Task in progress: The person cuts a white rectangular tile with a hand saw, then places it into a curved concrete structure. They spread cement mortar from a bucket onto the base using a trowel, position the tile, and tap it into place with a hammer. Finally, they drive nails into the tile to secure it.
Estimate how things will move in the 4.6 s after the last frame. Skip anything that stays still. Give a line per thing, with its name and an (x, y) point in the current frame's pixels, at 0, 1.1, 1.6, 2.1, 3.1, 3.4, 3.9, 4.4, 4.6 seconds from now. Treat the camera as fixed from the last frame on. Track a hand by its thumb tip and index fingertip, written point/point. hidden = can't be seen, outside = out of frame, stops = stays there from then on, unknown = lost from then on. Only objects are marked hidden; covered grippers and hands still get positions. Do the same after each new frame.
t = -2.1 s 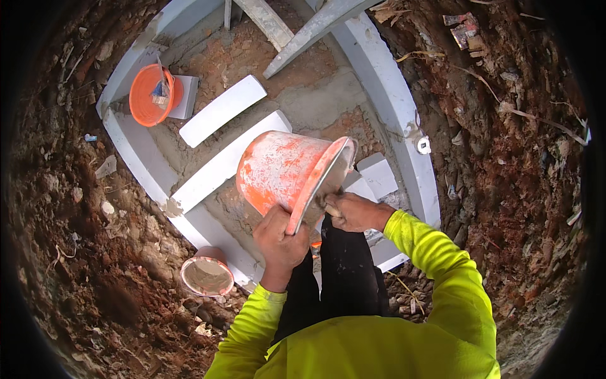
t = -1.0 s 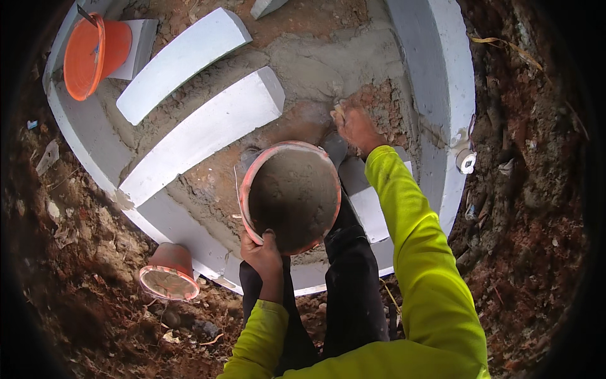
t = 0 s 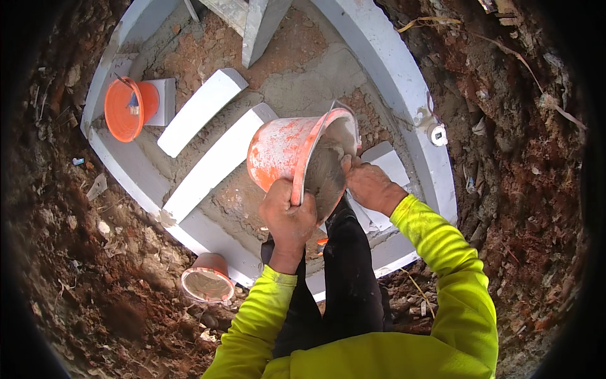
mortar-stained orange bucket: (303, 161) (296, 195) (286, 192) (278, 188) (292, 190) (259, 204) (246, 226) (254, 228) (262, 227)
wooden-handled trowel: (341, 153) (338, 99) (330, 177) (310, 170) (312, 236) (324, 166) (319, 120) (367, 70) (375, 93)
left hand: (302, 192)/(295, 197) (279, 220)/(276, 216) (271, 216)/(270, 223) (260, 221)/(255, 233) (288, 229)/(278, 237) (240, 239)/(235, 234) (241, 254)/(239, 252) (257, 251)/(264, 249) (269, 247)/(277, 248)
right hand: (352, 181)/(347, 162) (342, 115)/(350, 107) (346, 196)/(342, 180) (331, 195)/(319, 175) (324, 258)/(311, 241) (330, 205)/(329, 181) (320, 129)/(325, 122) (369, 89)/(373, 79) (383, 128)/(385, 118)

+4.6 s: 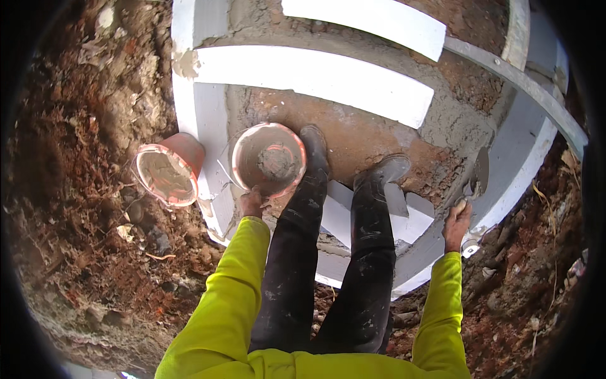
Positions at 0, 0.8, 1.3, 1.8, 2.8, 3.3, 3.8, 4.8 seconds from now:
mortar-stained orange bucket: (269, 160) (262, 171) stops
mortar-stained orange bucket: (169, 171) (175, 165) (293, 213) (397, 214) (293, 101) (308, 103) (364, 129) (319, 107)
wooden-handled trowel: (475, 182) (377, 212) (340, 218) (359, 230) (413, 119) (407, 138) (389, 160) (462, 172)
left hand: (259, 185)/(263, 191) (182, 193)/(183, 187) (244, 209)/(243, 209) (304, 189)/(291, 202) (229, 94)/(223, 65) (227, 97)/(230, 88) (282, 115)/(291, 121) (226, 86)/(240, 91)
right hand: (454, 207)/(459, 200) (376, 252)/(389, 237) (391, 239)/(387, 218) (371, 254)/(384, 235) (418, 151)/(425, 137) (408, 178)/(420, 161) (415, 184)/(420, 167) (439, 184)/(443, 181)

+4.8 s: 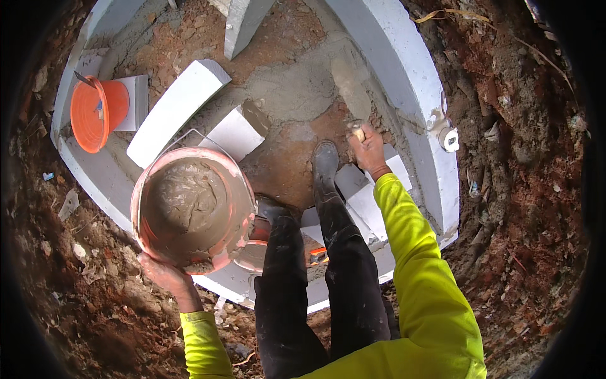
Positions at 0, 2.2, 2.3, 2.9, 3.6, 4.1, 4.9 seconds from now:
mortar-stained orange bucket: (194, 209) (189, 218) (186, 222) (185, 220) (190, 210) (347, 209) (407, 191)
wooden-handled trowel: (354, 102) (380, 71) (378, 73) (379, 92) (278, 191) (366, 220) (412, 206)
left hand: (139, 255)/(153, 246) (142, 259)/(148, 251) (140, 261)/(146, 252) (137, 261)/(147, 250) (163, 247)/(154, 236) (306, 230)/(304, 238) (270, 154)/(258, 133)
right hand: (348, 135)/(349, 128) (371, 101)/(375, 102) (374, 102)/(377, 104) (374, 112)/(379, 113) (313, 223)/(315, 208) (407, 226)/(412, 206) (423, 218)/(425, 210)

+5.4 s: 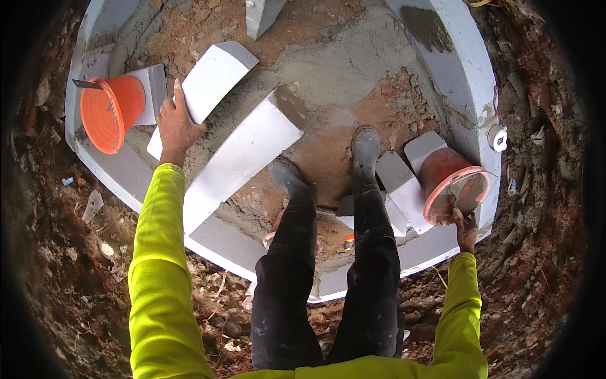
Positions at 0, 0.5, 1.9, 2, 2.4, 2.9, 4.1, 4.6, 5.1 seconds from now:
wooden-handled trowel: (462, 204) (447, 203) (454, 208) stops
long white rectangular block: (204, 93) (181, 99) (400, 96) (399, 94) (414, 66) (394, 43) (343, 73) (343, 75) (330, 80)
left hand: (199, 128)/(174, 82) (163, 168)/(119, 110) (421, 143)/(430, 56) (415, 144)/(422, 56) (399, 130)/(401, 39) (376, 96)/(366, 24) (313, 134)/(266, 92) (309, 133)/(268, 94) (297, 117)/(265, 87)
right hand: (456, 216)/(468, 207) (449, 223)/(461, 210) (461, 119)/(422, 99) (454, 120)/(415, 98) (429, 103)/(393, 90) (405, 70)/(376, 71) (418, 58)/(374, 13) (416, 56)/(373, 15) (411, 211)/(413, 204)

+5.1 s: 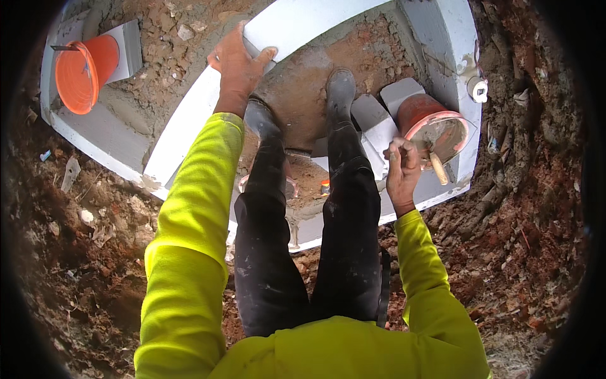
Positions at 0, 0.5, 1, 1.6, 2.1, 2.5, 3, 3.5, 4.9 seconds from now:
long white rectangular block: (308, 19) (297, 12) (302, 0) (326, 6) (326, 6) (300, 15) (310, 8) outside (333, 2)
red claw hammer: hidden hidden hidden (360, 248) (319, 143) (285, 79) (309, 84) (346, 89) (357, 98)
left hand: (272, 52)/(241, 25) (252, 40)/(232, 19) (243, 41)/(231, 15) (321, 191)/(318, 169) (290, 93)/(273, 58) (270, 40)/(248, 15) (261, 37)/(244, 17) (261, 39)/(244, 18) (270, 48)/(247, 25)
right hand: (388, 147)/(390, 141) (305, 163)/(303, 160) (299, 172)/(302, 174) (363, 279)/(368, 282) (293, 171)/(299, 166) (269, 90)/(281, 82) (286, 89)/(293, 84) (321, 116)/(353, 101) (340, 110)/(346, 98)

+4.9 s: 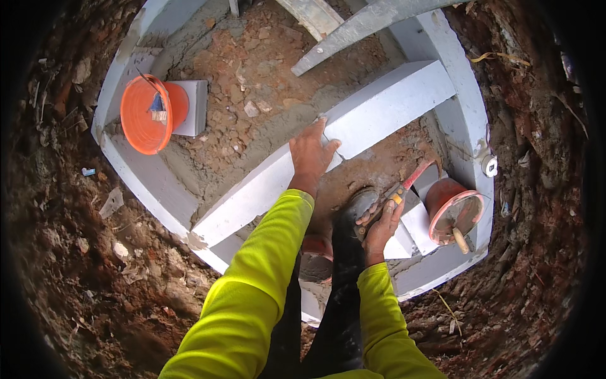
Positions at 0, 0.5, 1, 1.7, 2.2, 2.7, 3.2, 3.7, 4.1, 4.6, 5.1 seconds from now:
red claw hammer: (402, 189) (366, 178) (404, 146) (419, 134) (447, 131) (442, 120) (433, 131) (392, 152) (430, 131) (432, 123) (417, 142)
left hand: (337, 143)/(319, 119) (337, 145)/(322, 121) (331, 142)/(319, 123) (325, 140)/(315, 123) (324, 140)/(315, 123) (326, 141)/(314, 124) (331, 140)/(318, 123) (331, 139)/(318, 118) (349, 132)/(351, 98) (357, 134)/(370, 97) (357, 132)/(369, 96)
right hand: (390, 199)/(393, 189) (364, 174)/(356, 173) (404, 150)/(399, 146) (415, 141)/(410, 136) (428, 150)/(448, 142) (431, 142)/(448, 129) (426, 152)/(444, 138) (387, 178)/(404, 159) (413, 154)/(436, 138) (419, 149)/(438, 134) (407, 164)/(424, 149)

